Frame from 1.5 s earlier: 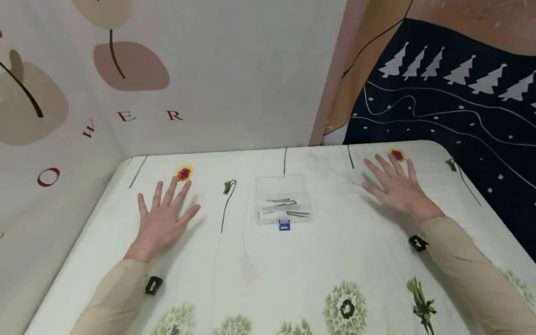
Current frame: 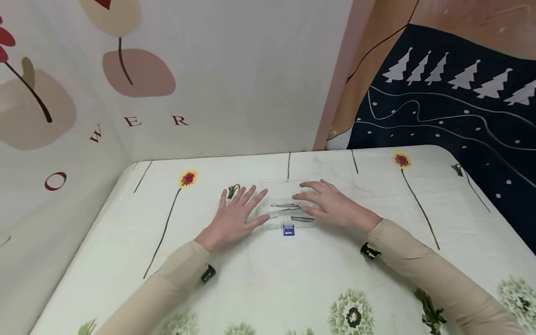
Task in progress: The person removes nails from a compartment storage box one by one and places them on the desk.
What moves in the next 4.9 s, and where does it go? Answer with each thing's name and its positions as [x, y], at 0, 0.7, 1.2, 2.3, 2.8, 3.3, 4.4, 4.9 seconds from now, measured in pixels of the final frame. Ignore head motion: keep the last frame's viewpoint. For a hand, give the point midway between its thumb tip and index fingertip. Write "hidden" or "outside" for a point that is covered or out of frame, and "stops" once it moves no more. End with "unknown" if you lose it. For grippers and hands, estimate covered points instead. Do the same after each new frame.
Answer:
long steel nail: [287, 207] [287, 207] [287, 207] [293, 200] [298, 196] [309, 193] [333, 190] [341, 184]
right hand: [290, 204] [287, 209] [288, 209] [291, 203] [297, 196] [307, 193] [331, 189] [338, 184]

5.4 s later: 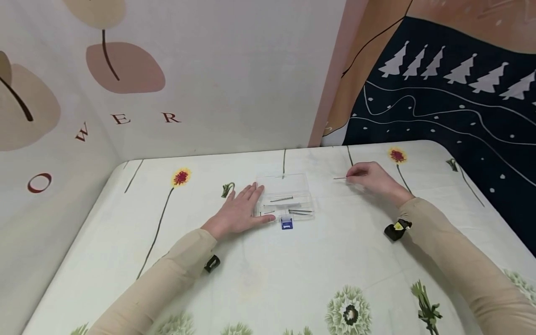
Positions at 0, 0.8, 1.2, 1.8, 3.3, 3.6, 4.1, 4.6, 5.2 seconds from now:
right hand: [340, 178] [342, 175] [341, 174] [338, 172] [302, 188] [297, 190] [289, 198] [283, 204] [282, 209]

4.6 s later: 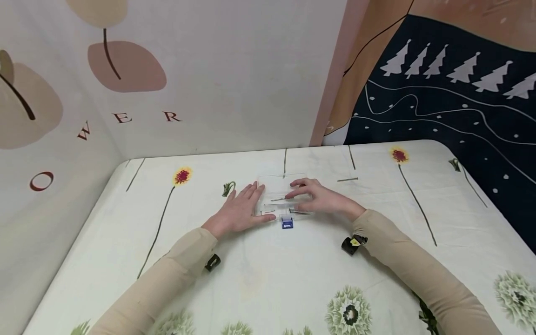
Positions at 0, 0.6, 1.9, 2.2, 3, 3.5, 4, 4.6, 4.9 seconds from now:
long steel nail: hidden hidden [292, 201] [296, 198] [310, 194] [310, 193] [318, 189] [330, 183] [335, 181]
right hand: [284, 204] [282, 208] [287, 204] [288, 198] [303, 191] [307, 190] [317, 187] [330, 181] [335, 179]

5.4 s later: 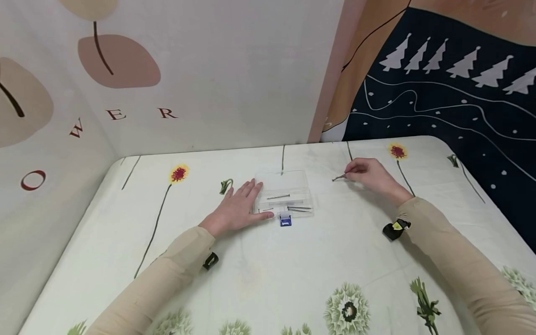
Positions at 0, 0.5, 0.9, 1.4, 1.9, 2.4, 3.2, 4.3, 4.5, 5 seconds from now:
right hand: [339, 174] [345, 173] [345, 172] [330, 177] [316, 183] [303, 188] [290, 201] stops

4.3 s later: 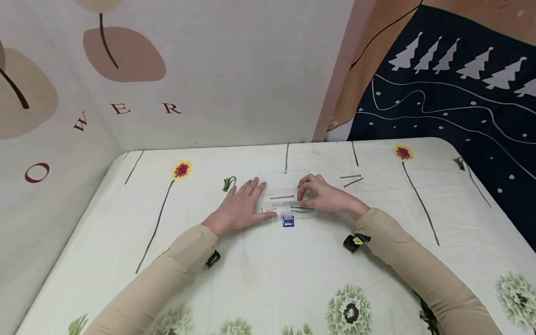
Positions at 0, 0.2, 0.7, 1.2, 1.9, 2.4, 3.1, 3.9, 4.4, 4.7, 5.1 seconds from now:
long steel nail: hidden hidden hidden [294, 202] [300, 198] [317, 194] [338, 192] [353, 180] [357, 177] stops
right hand: [293, 204] [293, 204] [294, 201] [297, 204] [301, 196] [317, 193] [337, 190] [353, 180] [357, 174] [358, 172] [338, 179]

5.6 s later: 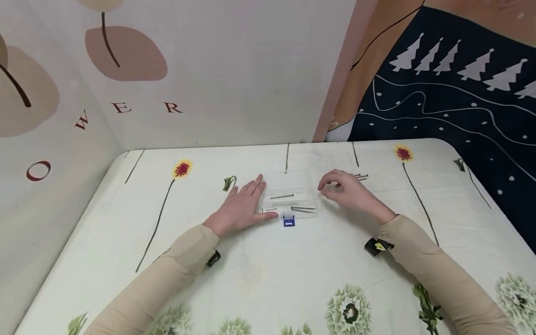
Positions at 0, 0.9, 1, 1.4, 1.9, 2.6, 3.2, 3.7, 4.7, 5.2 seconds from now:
long steel nail: hidden hidden hidden hidden hidden hidden [285, 200] [282, 201] [302, 179] [316, 182]
right hand: [315, 191] [288, 201] [285, 201] [279, 202] [278, 204] [276, 203] [276, 204] [276, 203] [294, 182] [311, 184]

